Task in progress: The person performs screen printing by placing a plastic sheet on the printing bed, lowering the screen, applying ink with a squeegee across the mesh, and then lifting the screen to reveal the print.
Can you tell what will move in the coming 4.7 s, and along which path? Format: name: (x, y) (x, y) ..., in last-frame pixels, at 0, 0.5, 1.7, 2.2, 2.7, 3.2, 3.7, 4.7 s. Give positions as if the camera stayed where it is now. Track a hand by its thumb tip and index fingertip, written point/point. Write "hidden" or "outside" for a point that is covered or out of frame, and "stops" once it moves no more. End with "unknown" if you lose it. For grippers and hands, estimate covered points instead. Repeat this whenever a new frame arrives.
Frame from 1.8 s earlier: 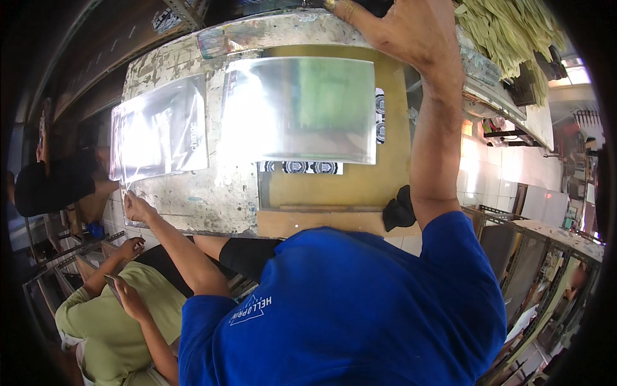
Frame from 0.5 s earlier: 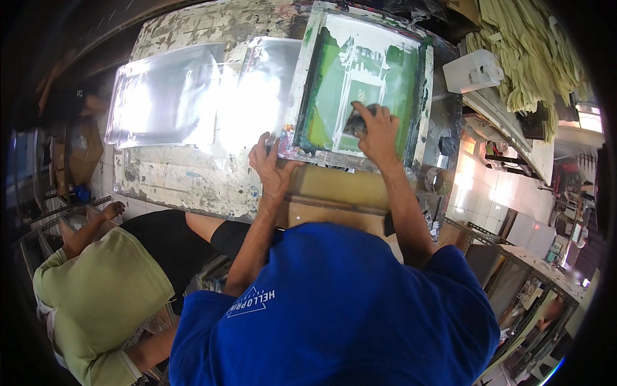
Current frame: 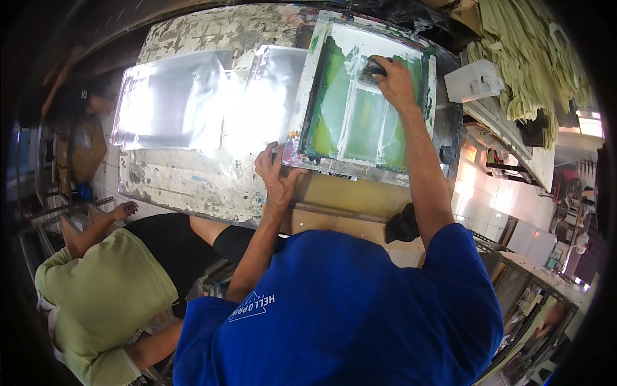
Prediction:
screen printing frame with green mesh: (364, 98) (377, 96) (422, 44) (419, 38) (415, 37) (406, 36) (371, 99) (367, 99)
small black squeegee: (373, 69) (382, 142) (453, 31) (455, 28) (455, 25) (450, 23) (391, 122) (371, 69)
clear plastic sheet: (275, 98) (275, 98) (326, 108) (289, 103) (206, 115) (173, 125) (179, 113) (179, 113)
left hand: (307, 169)/(285, 146) (302, 150)/(274, 127) (262, 108)/(256, 104) (203, 104)/(198, 101) (158, 125)/(150, 127) (133, 145)/(121, 153) (309, 155)/(284, 119) (301, 167)/(283, 146)
right hand: (374, 79)/(371, 59) (372, 150)/(379, 126) (433, 18)/outside (432, 15)/outside (428, 16)/outside (427, 24)/(444, 6) (390, 130)/(390, 108) (373, 78)/(370, 59)

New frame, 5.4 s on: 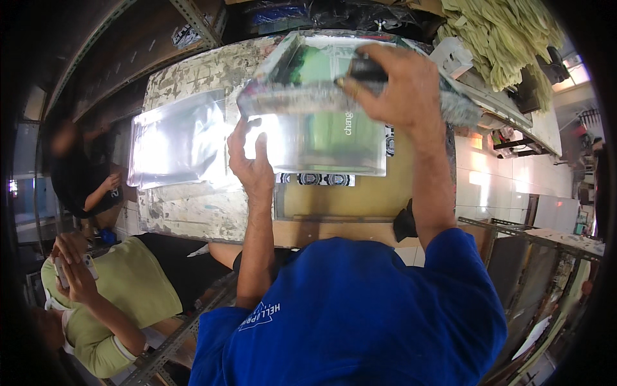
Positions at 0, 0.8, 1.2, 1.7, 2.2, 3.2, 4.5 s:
screen printing frame with green mesh: (352, 75) (354, 32) (346, 31) (346, 30) (347, 29) (343, 27) (351, 108)
small black squeegee: (366, 71) (370, 7) (373, 5) (372, 3) (373, 2) (377, 3) (352, 146)
clear plastic sheet: (313, 135) (313, 135) (313, 135) (313, 135) (307, 125) (193, 183) (189, 157)
left hand: (265, 138)/(247, 124) (272, 164)/(260, 157) (268, 169)/(253, 165) (268, 167)/(254, 162) (263, 165)/(260, 164) (142, 193)/(141, 191) (308, 180)/(280, 160)
right hand: (347, 82)/(358, 53) (344, 8)/outside (345, 9)/outside (345, 8)/outside (344, 7)/outside (343, 6)/outside (347, 143)/(343, 128)

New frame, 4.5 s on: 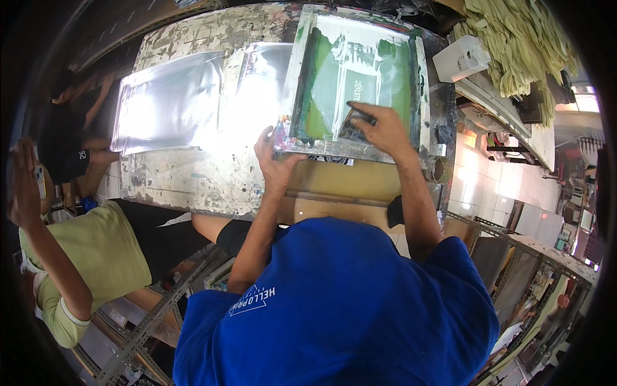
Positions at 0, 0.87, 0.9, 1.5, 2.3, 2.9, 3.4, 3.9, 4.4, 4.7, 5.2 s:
screen printing frame with green mesh: (359, 85) (355, 85) (356, 85) (368, 35) (379, 19) (379, 15) (361, 12) (361, 59) (357, 86) stops
small black squeegee: (357, 124) (360, 65) (359, 70) (401, 19) outside outside outside (387, 81) (348, 127) (354, 90) (358, 65)
clear plastic sheet: (265, 92) (265, 92) (265, 92) (265, 92) (314, 98) (225, 93) (177, 135) (174, 112) stops
left hand: (304, 154)/(276, 130) (304, 158)/(280, 137) (304, 158)/(280, 137) (254, 117)/(240, 108) (255, 122)/(250, 120) (166, 121)/(166, 118) (134, 174)/(133, 172) (278, 118)/(248, 88) (298, 157)/(279, 140) (298, 159)/(278, 141) (293, 158)/(278, 139)
right hand: (353, 121)/(350, 104) (364, 75)/(356, 59) (363, 80)/(355, 64) (376, 25)/(393, 0) outside outside (386, 0)/outside (375, 80)/(383, 53) (351, 143)/(341, 108) (357, 103)/(350, 73) (360, 74)/(352, 61)

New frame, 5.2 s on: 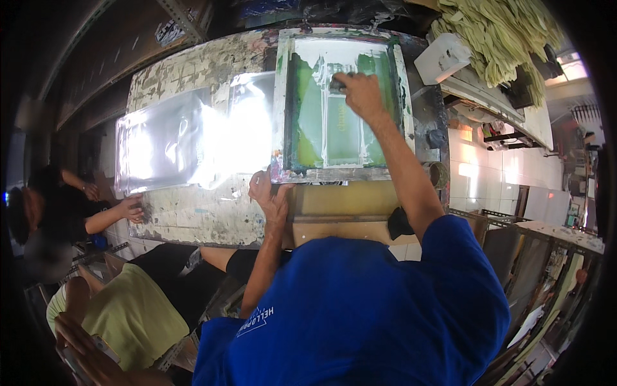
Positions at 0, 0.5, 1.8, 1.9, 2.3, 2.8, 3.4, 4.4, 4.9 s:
screen printing frame with green mesh: (341, 108) (356, 98) (348, 48) (347, 47) (347, 41) (329, 40) (333, 39) (342, 101) (338, 101)
small black squeegee: (340, 83) (354, 128) (371, 15) (372, 14) (375, 10) (379, 16) (380, 24) (348, 138) (342, 119)
clear plastic sheet: (253, 121) (253, 121) (303, 121) (296, 121) (216, 135) (186, 163) (168, 156) stops
left hand: (290, 184)/(273, 167) (261, 151)/(244, 140) (241, 135)/(238, 132) (229, 131)/(226, 128) (156, 165)/(156, 162) (144, 206)/(146, 207) (176, 168)/(161, 168) (295, 180)/(274, 160) (298, 183)/(275, 167)
right hand: (344, 92)/(335, 80) (342, 138)/(355, 117) (347, 19)/(366, 6) (346, 17)/(366, 3) (350, 19)/(367, 0) (360, 22)/(368, 2) (362, 30)/(370, 10) (343, 137)/(342, 117) (348, 132)/(336, 103)

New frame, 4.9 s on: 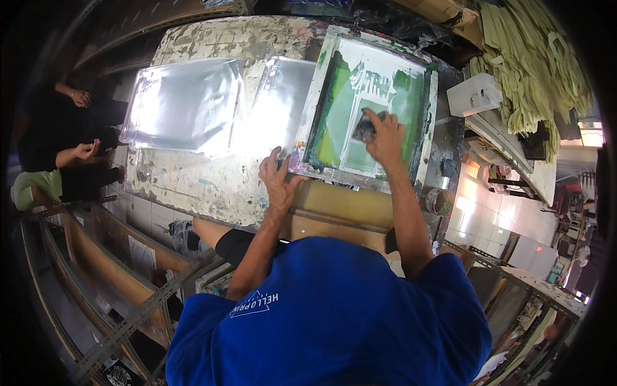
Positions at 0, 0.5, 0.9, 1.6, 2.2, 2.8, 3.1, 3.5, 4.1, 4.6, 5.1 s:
screen printing frame with green mesh: (368, 108) (368, 110) (372, 112) (401, 60) (394, 57) (391, 58) (390, 57) (406, 78) (379, 114) (369, 115) (369, 114)
small black squeegee: (366, 126) (379, 88) (372, 148) (439, 59) (442, 60) (441, 56) (442, 56) (434, 57) (388, 139) (358, 149) (376, 87)
clear plastic sheet: (280, 106) (280, 106) (280, 106) (280, 106) (328, 121) (219, 121) (184, 144) (227, 126) stops
left hand: (309, 177)/(291, 156) (307, 175)/(290, 154) (305, 171)/(287, 150) (271, 149)/(258, 145) (276, 134)/(270, 130) (180, 138)/(179, 134) (145, 167)/(144, 166) (151, 154)/(135, 158) (307, 159)/(294, 137) (308, 177)/(289, 156) (309, 179)/(287, 153)
right hand: (369, 140)/(365, 110) (384, 93)/(382, 77) (370, 156)/(370, 138) (420, 62)/(438, 43) (423, 60)/(438, 43) (418, 57)/(435, 41) (418, 56)/(435, 39) (414, 61)/(435, 45) (378, 145)/(388, 124) (360, 161)/(357, 132) (378, 92)/(377, 70)

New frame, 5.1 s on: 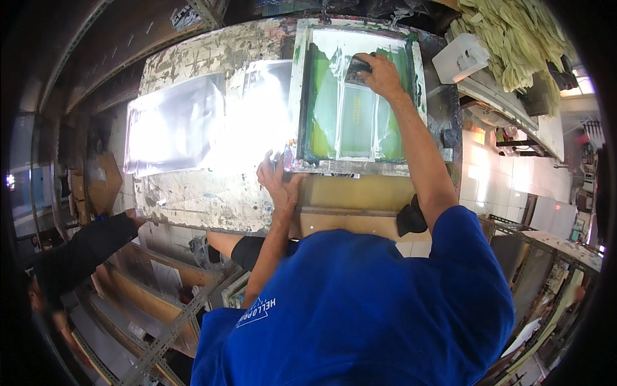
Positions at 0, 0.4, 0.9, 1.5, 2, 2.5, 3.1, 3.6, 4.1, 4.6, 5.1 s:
screen printing frame with green mesh: (357, 98) (357, 99) (371, 76) (377, 32) (376, 23) (376, 22) (370, 19) (354, 9) (346, 40) (345, 91) (351, 98)
small black squeegee: (359, 70) (359, 105) (378, 80) hidden hidden hidden hidden outside (407, 18) (379, 129) (373, 147)
clear plastic sheet: (268, 108) (268, 108) (268, 108) (268, 108) (268, 108) (322, 111) (289, 110) (190, 160) (177, 153) stops
left hand: (309, 174)/(283, 153) (302, 172)/(285, 156) (268, 139)/(238, 116) (259, 187)/(246, 178) (264, 157)/(252, 151) (261, 154)/(254, 153) (201, 129)/(201, 124) (148, 194)/(147, 194) (166, 163)/(148, 170) (318, 148)/(274, 115) (320, 164)/(280, 132)
right hand: (362, 74)/(355, 53) (359, 116)/(353, 102) (361, 89)/(380, 66) (366, 5)/outside outside outside outside outside (386, 22)/(394, 2) (370, 127)/(377, 106) (367, 146)/(371, 126)

